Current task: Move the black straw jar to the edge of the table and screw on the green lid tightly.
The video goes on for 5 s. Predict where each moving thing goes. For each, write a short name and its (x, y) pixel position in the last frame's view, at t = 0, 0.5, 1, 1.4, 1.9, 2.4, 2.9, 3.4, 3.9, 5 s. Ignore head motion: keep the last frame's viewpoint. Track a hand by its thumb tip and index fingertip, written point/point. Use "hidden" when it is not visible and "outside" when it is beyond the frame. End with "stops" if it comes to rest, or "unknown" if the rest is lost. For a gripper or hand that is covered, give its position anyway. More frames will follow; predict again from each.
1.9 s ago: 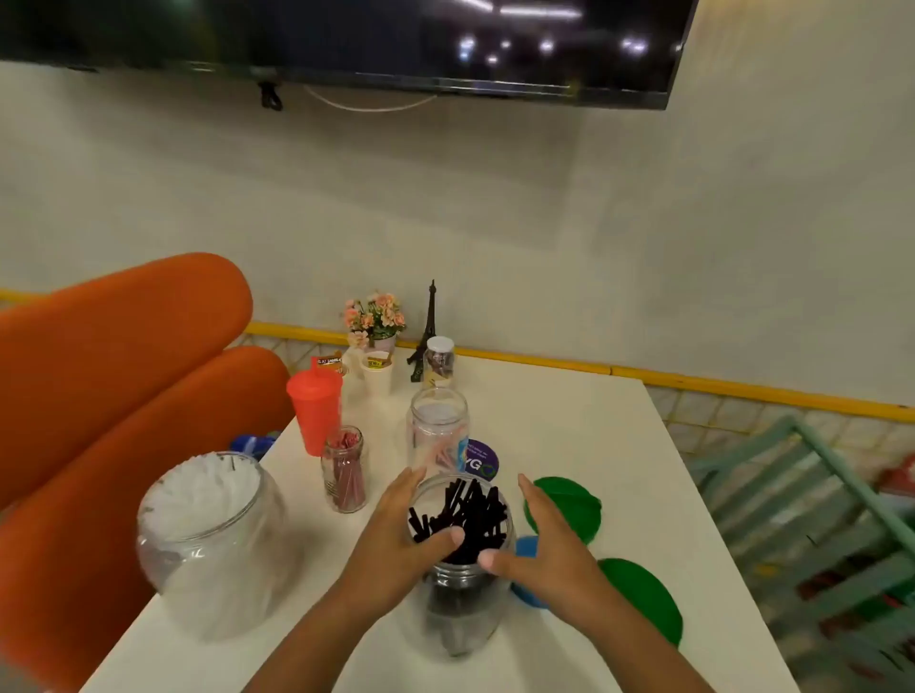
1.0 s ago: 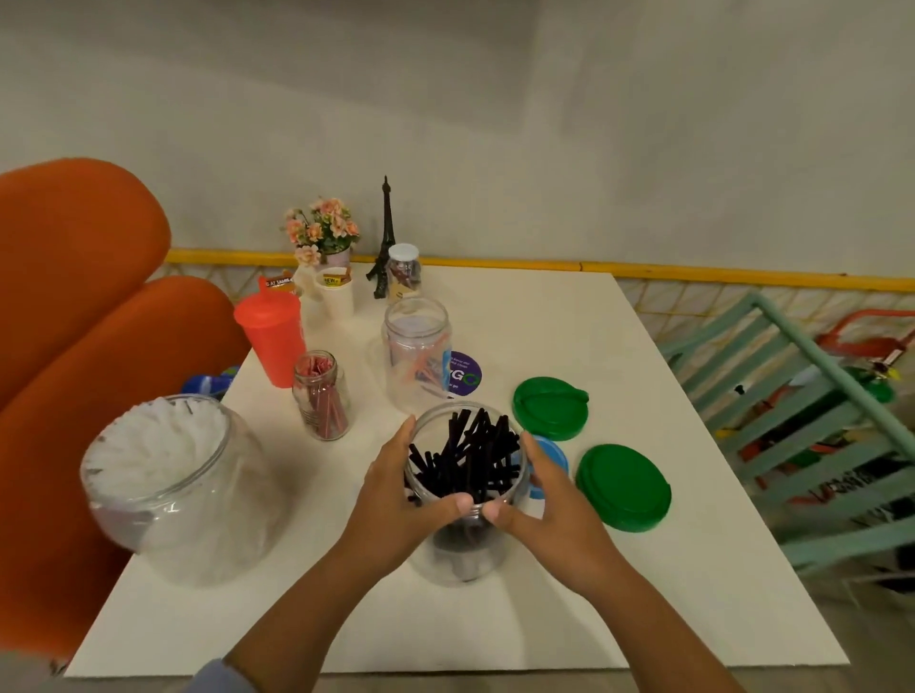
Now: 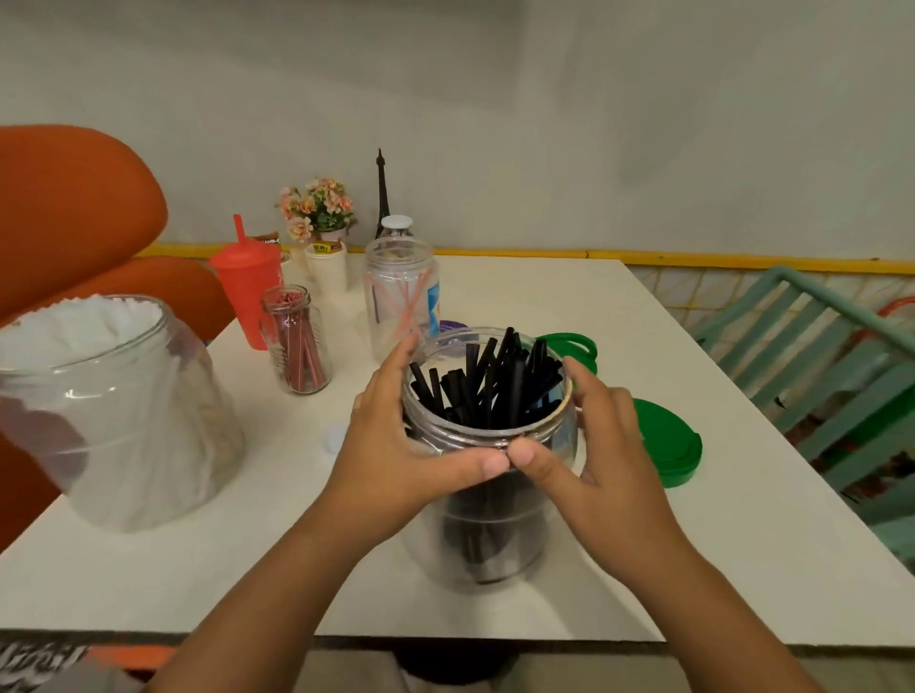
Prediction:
clear jar of black straws: (483, 464) (500, 525) (503, 527) (504, 531) (499, 524) (489, 548) (483, 550) (481, 556) stops
green lid with handle: (658, 442) (658, 442) (637, 441) (645, 423) (574, 314) (495, 383) (488, 396) stops
left hand: (510, 476)/(438, 328) (513, 498)/(448, 332) (514, 489)/(452, 342) (512, 494)/(450, 342) (514, 494)/(452, 349) (498, 508)/(428, 363) (493, 488)/(430, 369) (499, 492)/(429, 370) (491, 489)/(426, 366) (499, 500)/(428, 365)
right hand: (522, 451)/(554, 342) (588, 385)/(598, 353) (597, 451)/(647, 389) (610, 427)/(660, 373) (577, 346)/(551, 206) (459, 420)/(455, 287) (458, 446)/(445, 307) (433, 434)/(452, 320) (443, 457)/(425, 328) (436, 430)/(437, 323)

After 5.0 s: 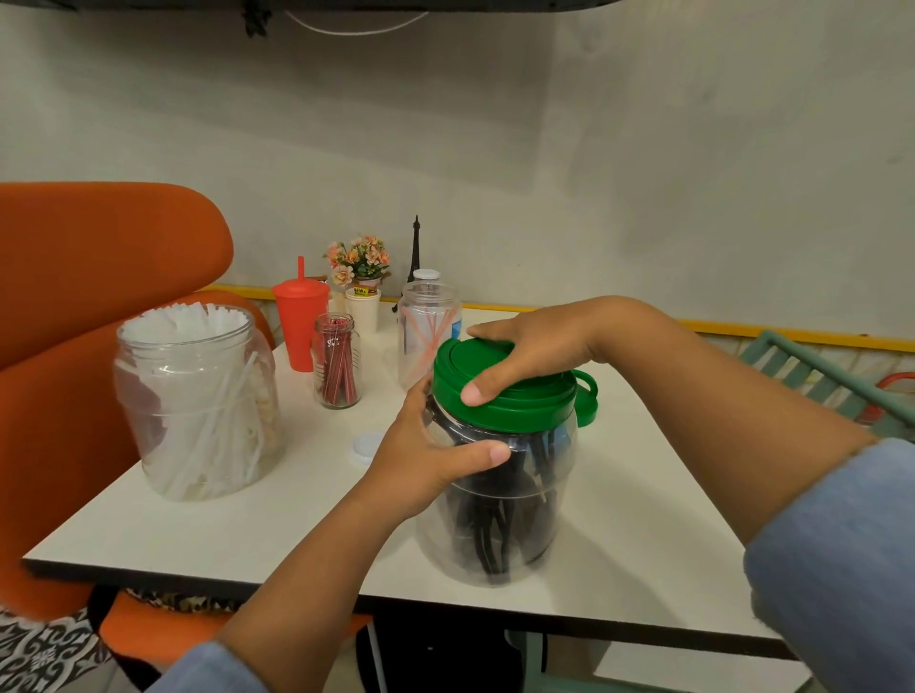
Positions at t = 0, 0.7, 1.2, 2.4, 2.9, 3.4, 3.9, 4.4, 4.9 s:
right hand: (462, 398)/(464, 333) (462, 404)/(460, 335) (457, 407)/(456, 334) (458, 414)/(446, 334) (429, 375)/(468, 348) (435, 338)/(482, 331) (471, 407)/(464, 343) (476, 405)/(493, 354) (479, 420)/(477, 341)

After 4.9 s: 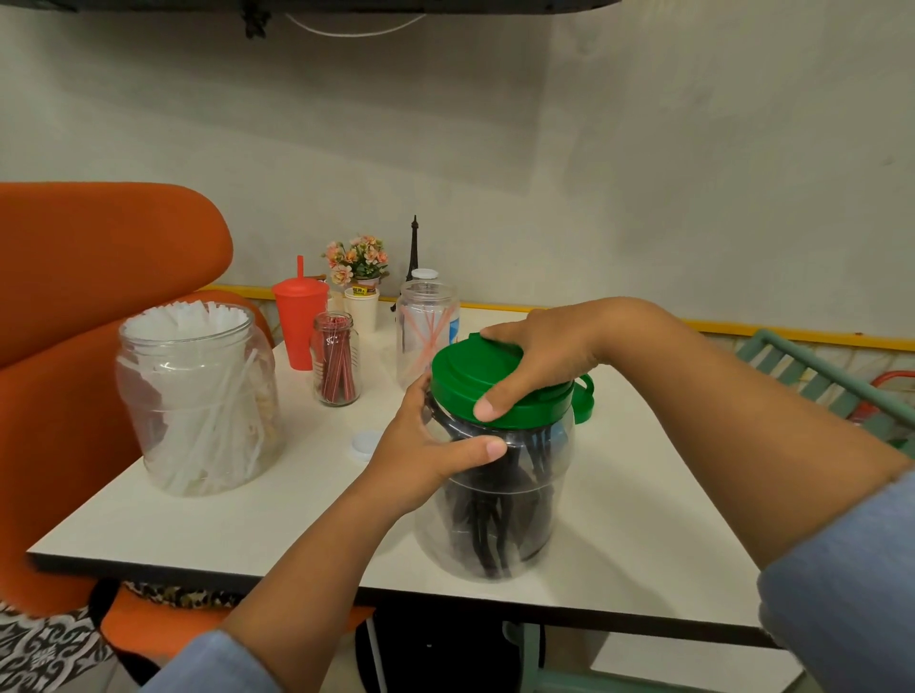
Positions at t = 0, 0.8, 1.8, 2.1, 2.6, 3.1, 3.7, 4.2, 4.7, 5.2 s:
right hand: (475, 414)/(474, 338) (490, 429)/(465, 337) (512, 413)/(502, 329) (489, 411)/(503, 333) (466, 388)/(469, 340) (474, 382)/(488, 325) (492, 419)/(480, 344) (484, 407)/(485, 346) (482, 414)/(491, 364) (476, 415)/(500, 377)

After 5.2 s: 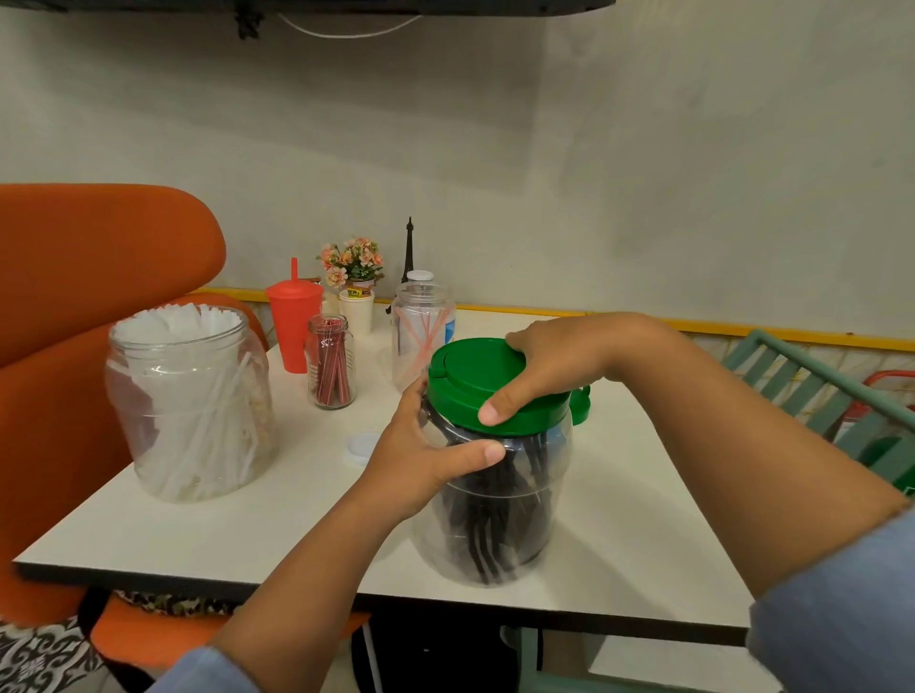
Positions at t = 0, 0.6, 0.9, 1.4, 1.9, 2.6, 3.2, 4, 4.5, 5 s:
right hand: (473, 418)/(497, 379) (462, 418)/(497, 372) (479, 417)/(511, 362) (467, 415)/(518, 383) (479, 417)/(514, 378) (470, 407)/(518, 376) (525, 373)/(516, 317) (469, 309)/(522, 320) (468, 296)/(535, 318) (475, 295)/(539, 313)

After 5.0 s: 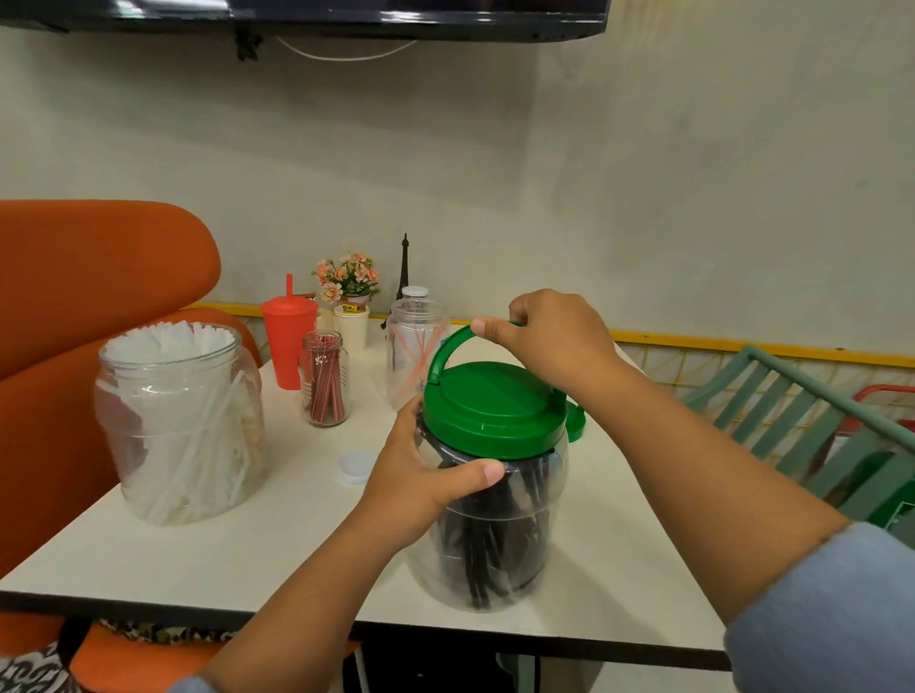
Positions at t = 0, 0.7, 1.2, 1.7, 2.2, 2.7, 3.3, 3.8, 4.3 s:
clear jar of black straws: (488, 504) (492, 506) (489, 500) (486, 498) (486, 498) (555, 530) (672, 481) (654, 392) (608, 347)
green lid with handle: (495, 407) (497, 410) (496, 403) (490, 405) (491, 403) (572, 426) (697, 395) (668, 330) (617, 299)
left hand: (497, 457)/(443, 385) (513, 481)/(445, 388) (503, 477)/(444, 391) (505, 488)/(452, 389) (516, 488)/(461, 395) (542, 445)/(527, 407) (677, 375)/(654, 392) (657, 314)/(634, 330) (612, 283)/(588, 299)
right hand: (470, 314)/(534, 334) (498, 317)/(514, 351) (513, 351)/(503, 350) (475, 441)/(500, 337) (474, 432)/(505, 336) (569, 478)/(628, 367) (720, 429)/(736, 362) (683, 336)/(688, 306) (624, 299)/(634, 285)

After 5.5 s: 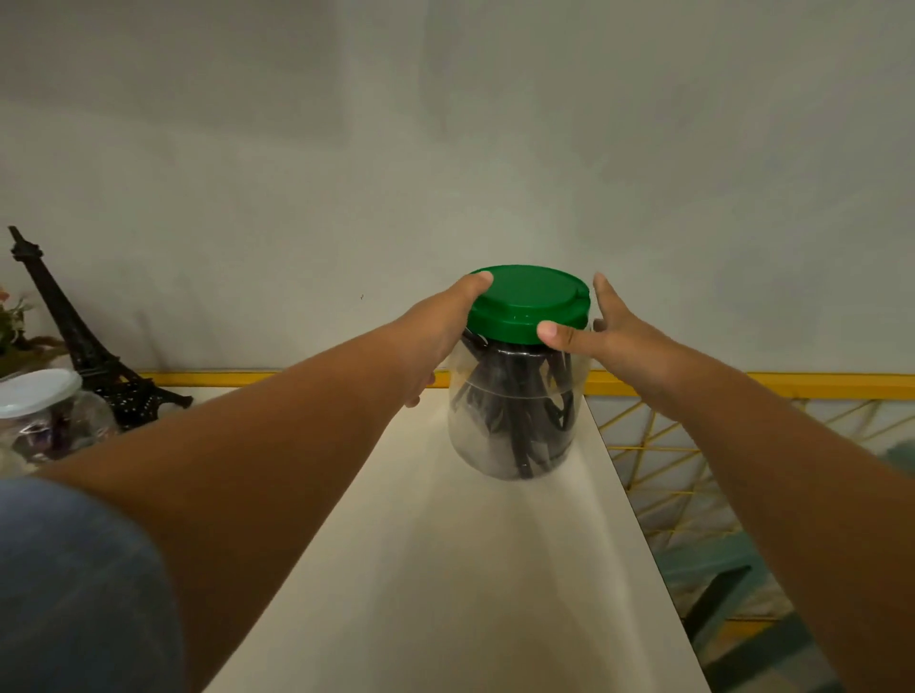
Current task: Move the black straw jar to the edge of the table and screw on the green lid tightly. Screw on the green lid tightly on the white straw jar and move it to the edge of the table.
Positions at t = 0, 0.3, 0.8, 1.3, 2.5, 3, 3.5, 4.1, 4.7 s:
left hand: (487, 273)/(447, 304) (458, 327)/(422, 341) outside/(301, 659) outside unknown
right hand: (534, 323)/(588, 271) (557, 397)/(623, 333) outside outside unknown

